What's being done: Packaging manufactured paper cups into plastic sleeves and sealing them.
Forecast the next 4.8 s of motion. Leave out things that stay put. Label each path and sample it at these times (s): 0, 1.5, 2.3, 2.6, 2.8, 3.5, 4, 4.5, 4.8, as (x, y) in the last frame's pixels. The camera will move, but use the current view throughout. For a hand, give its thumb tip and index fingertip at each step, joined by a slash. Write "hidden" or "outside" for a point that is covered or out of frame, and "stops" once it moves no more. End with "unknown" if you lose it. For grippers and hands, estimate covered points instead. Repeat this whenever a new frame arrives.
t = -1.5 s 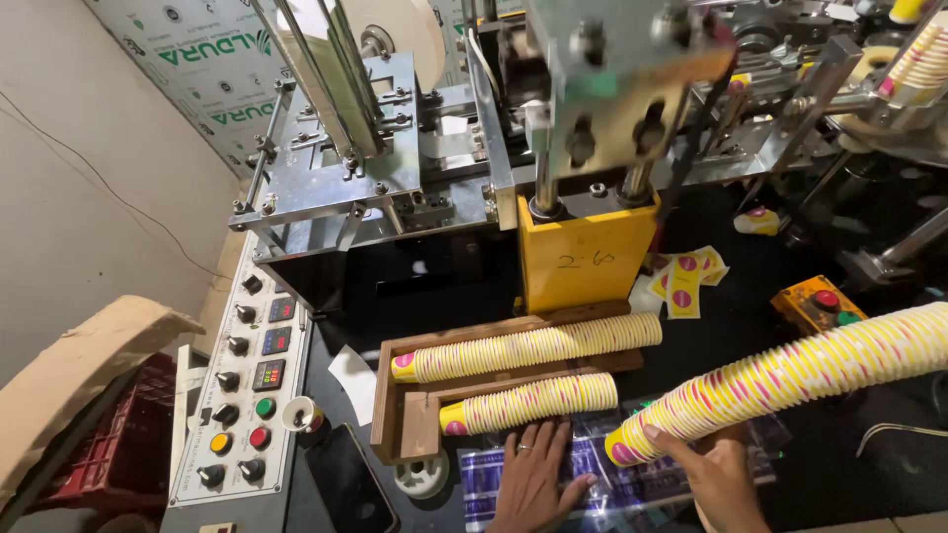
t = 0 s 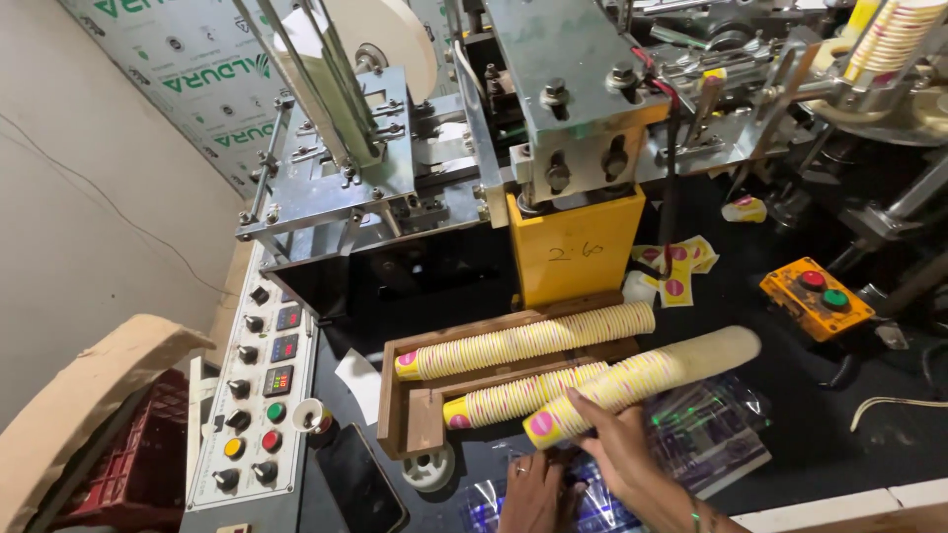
long bent stack of paper cups: (644, 379) (624, 395) stops
clear plastic sleeve with blue print: (652, 452) (620, 467) (575, 481) (580, 463) (587, 449) (639, 449) (634, 460) (631, 453) (580, 503)
left hand: (582, 489)/(563, 452) (606, 480)/(594, 473) (485, 505)/(475, 490) (444, 482)/(445, 474) (436, 467)/(440, 469) (494, 452)/(497, 453) (483, 461)/(478, 472) (494, 454)/(486, 462) (588, 464)/(562, 465)
right hand: (573, 397)/(580, 386) (628, 476)/(609, 440) (672, 436)/(667, 427) (736, 411)/(727, 397) (761, 389)/(755, 382) (824, 372)/(822, 384) (809, 380)/(811, 392) (802, 391)/(815, 392) (612, 459)/(606, 444)

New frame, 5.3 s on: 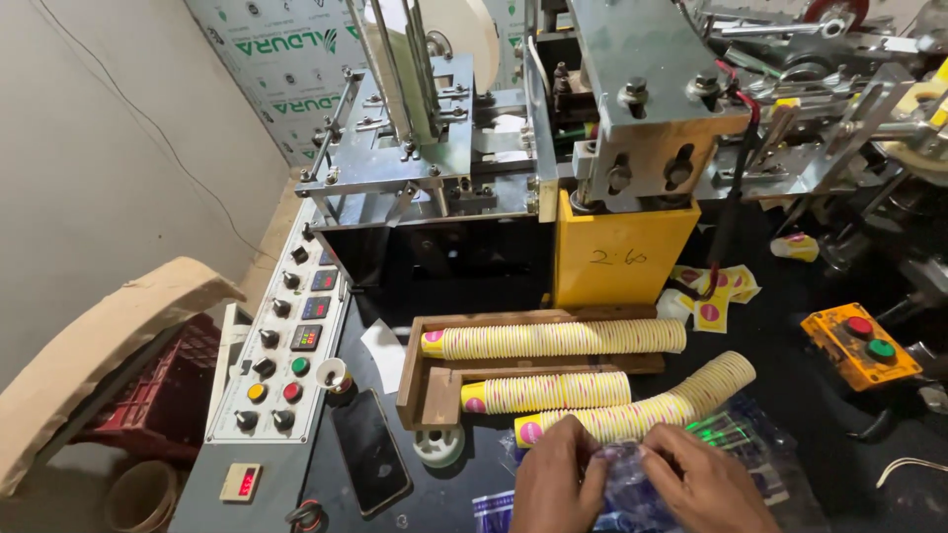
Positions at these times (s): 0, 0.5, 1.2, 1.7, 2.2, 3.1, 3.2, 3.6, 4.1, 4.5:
long straight stack of paper cups: (554, 339) (554, 339) (544, 342) (538, 333) (514, 329) (521, 339) (519, 342) (534, 374) (566, 429) (568, 437)
clear plastic sleeve with blue print: (652, 471) (666, 423) (603, 403) (608, 400) (601, 396) (547, 412) (546, 411) (482, 378) (493, 401) (491, 411)
left hand: (611, 463)/(592, 462) (571, 413)/(569, 413) (560, 402)/(555, 416) (585, 376)/(583, 364) (585, 378)/(576, 377) (457, 351)/(447, 345) (458, 365)/(449, 364) (440, 307)/(447, 283) (462, 325)/(485, 304) (463, 330)/(494, 307)
right hand: (643, 449)/(654, 448) (602, 488)/(614, 496) (647, 347)/(658, 317) (609, 349)/(627, 346) (635, 341)/(645, 313) (594, 337)/(602, 336) (599, 347)/(603, 353) (644, 448)/(635, 417) outside/(682, 527) outside

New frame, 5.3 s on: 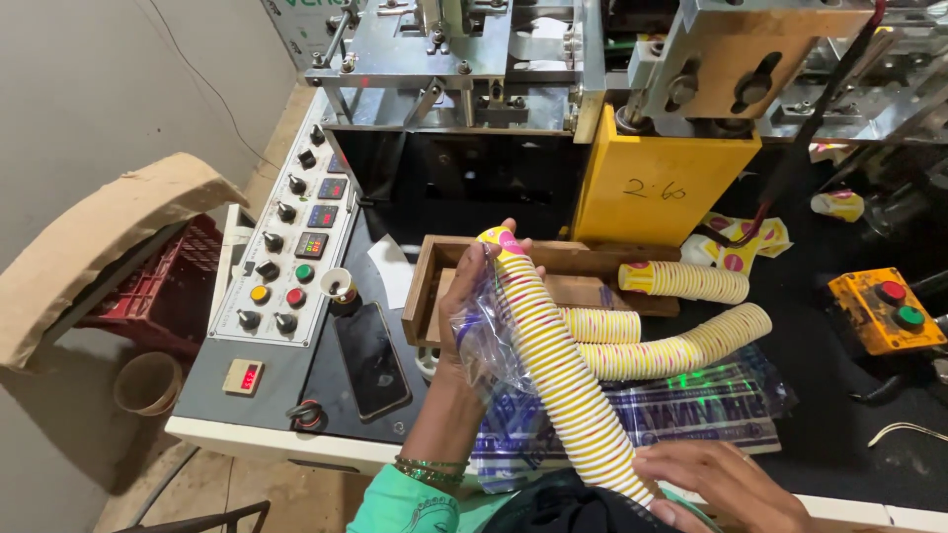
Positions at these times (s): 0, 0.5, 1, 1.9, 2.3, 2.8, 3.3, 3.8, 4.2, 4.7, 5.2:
long straight stack of paper cups: (560, 370) (559, 363) (556, 356) (553, 359) (551, 356) (553, 349) (551, 340) (558, 330) (569, 321) (623, 290) (589, 290)
clear plastic sleeve with blue print: (492, 341) (489, 342) (491, 340) (488, 352) (488, 356) (489, 361) (487, 370) (496, 377) (501, 370) (484, 351) (489, 274)
left hand: (469, 245)/(507, 223) (471, 243)/(508, 219) (471, 240)/(510, 213) (468, 239)/(510, 207) (466, 237)/(515, 200) (468, 237)/(503, 239) (470, 241)/(504, 250) (486, 250)/(518, 256) (501, 243)/(528, 262) (505, 264)/(501, 260) (485, 170)/(494, 166)
right hand: (659, 494)/(648, 461) (640, 488)/(629, 446) (633, 481)/(623, 424) (608, 444)/(606, 390) (599, 439)/(594, 376) (591, 417)/(593, 346) (589, 409)/(587, 330) (594, 386)/(590, 311) (603, 340)/(601, 282) (630, 302)/(632, 216) (603, 302)/(594, 246)

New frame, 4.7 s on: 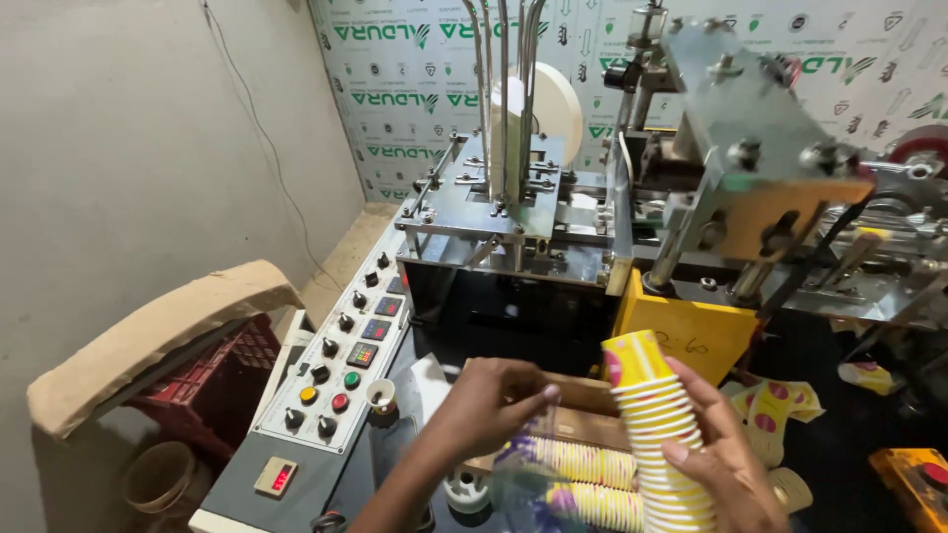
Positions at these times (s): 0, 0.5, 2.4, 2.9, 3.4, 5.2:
long straight stack of paper cups: (661, 437) (626, 433) hidden (708, 490) (763, 490) hidden
clear plastic sleeve with blue print: (529, 481) (549, 407) hidden (700, 495) (746, 482) hidden
left hand: (554, 398)/(549, 394) (552, 322)/(558, 318) unknown
right hand: (668, 449)/(666, 369) (641, 447)/(630, 391) unknown

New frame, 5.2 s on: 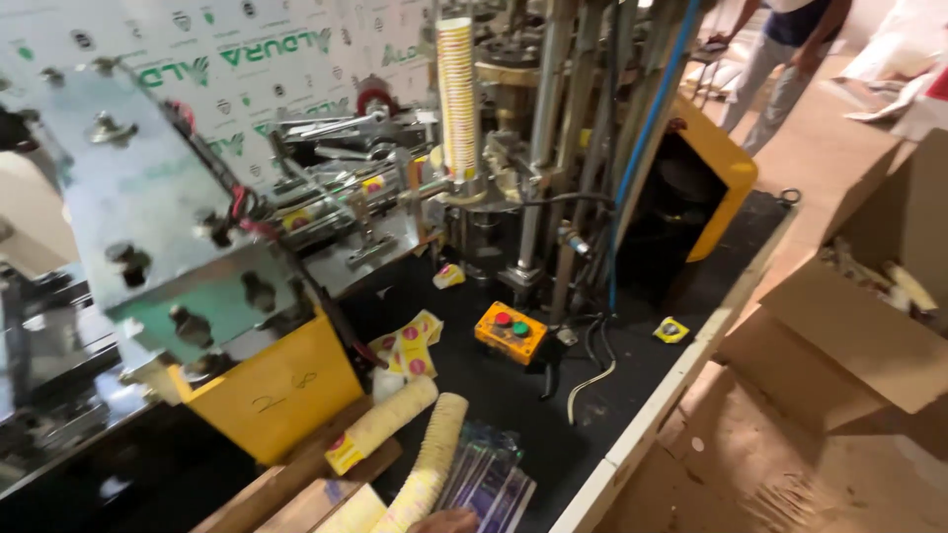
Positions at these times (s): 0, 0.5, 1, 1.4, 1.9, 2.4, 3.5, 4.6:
medium stack of paper cups: (353, 514) (353, 514) outside (366, 470) (314, 485) (267, 527) outside outside
short stack of paper cups: hidden hidden hidden hidden hidden hidden (328, 444) (355, 434)

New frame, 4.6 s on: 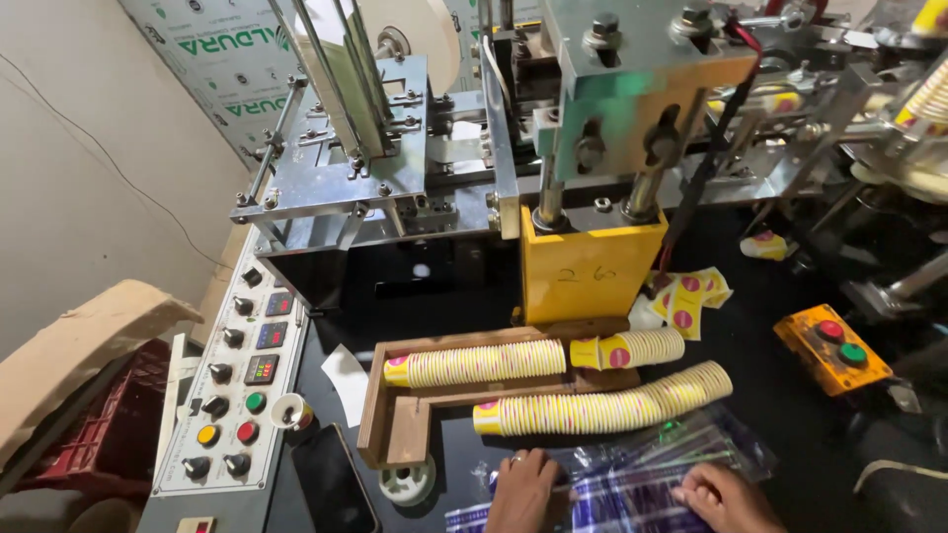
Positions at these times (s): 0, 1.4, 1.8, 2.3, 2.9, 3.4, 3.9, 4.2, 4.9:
clear plastic sleeve with blue print: (644, 486) outside (617, 502) (630, 506) (612, 528) outside (607, 530) (605, 532) outside
left hand: (571, 497)/(559, 469) (623, 515)/(597, 517) (522, 492)/(519, 492) (517, 489)/(509, 505) (557, 524)/(561, 520) (572, 522)/(559, 511) (584, 516)/(565, 528) (583, 505)/(566, 525) outside
right hand: (676, 498)/(691, 494) (652, 519)/(645, 453) (720, 499)/(723, 496) (741, 502)/(747, 497) (614, 522)/(599, 465) (609, 496)/(595, 480) (614, 486)/(605, 470) (615, 491)/(603, 469) (615, 494)/(623, 490)

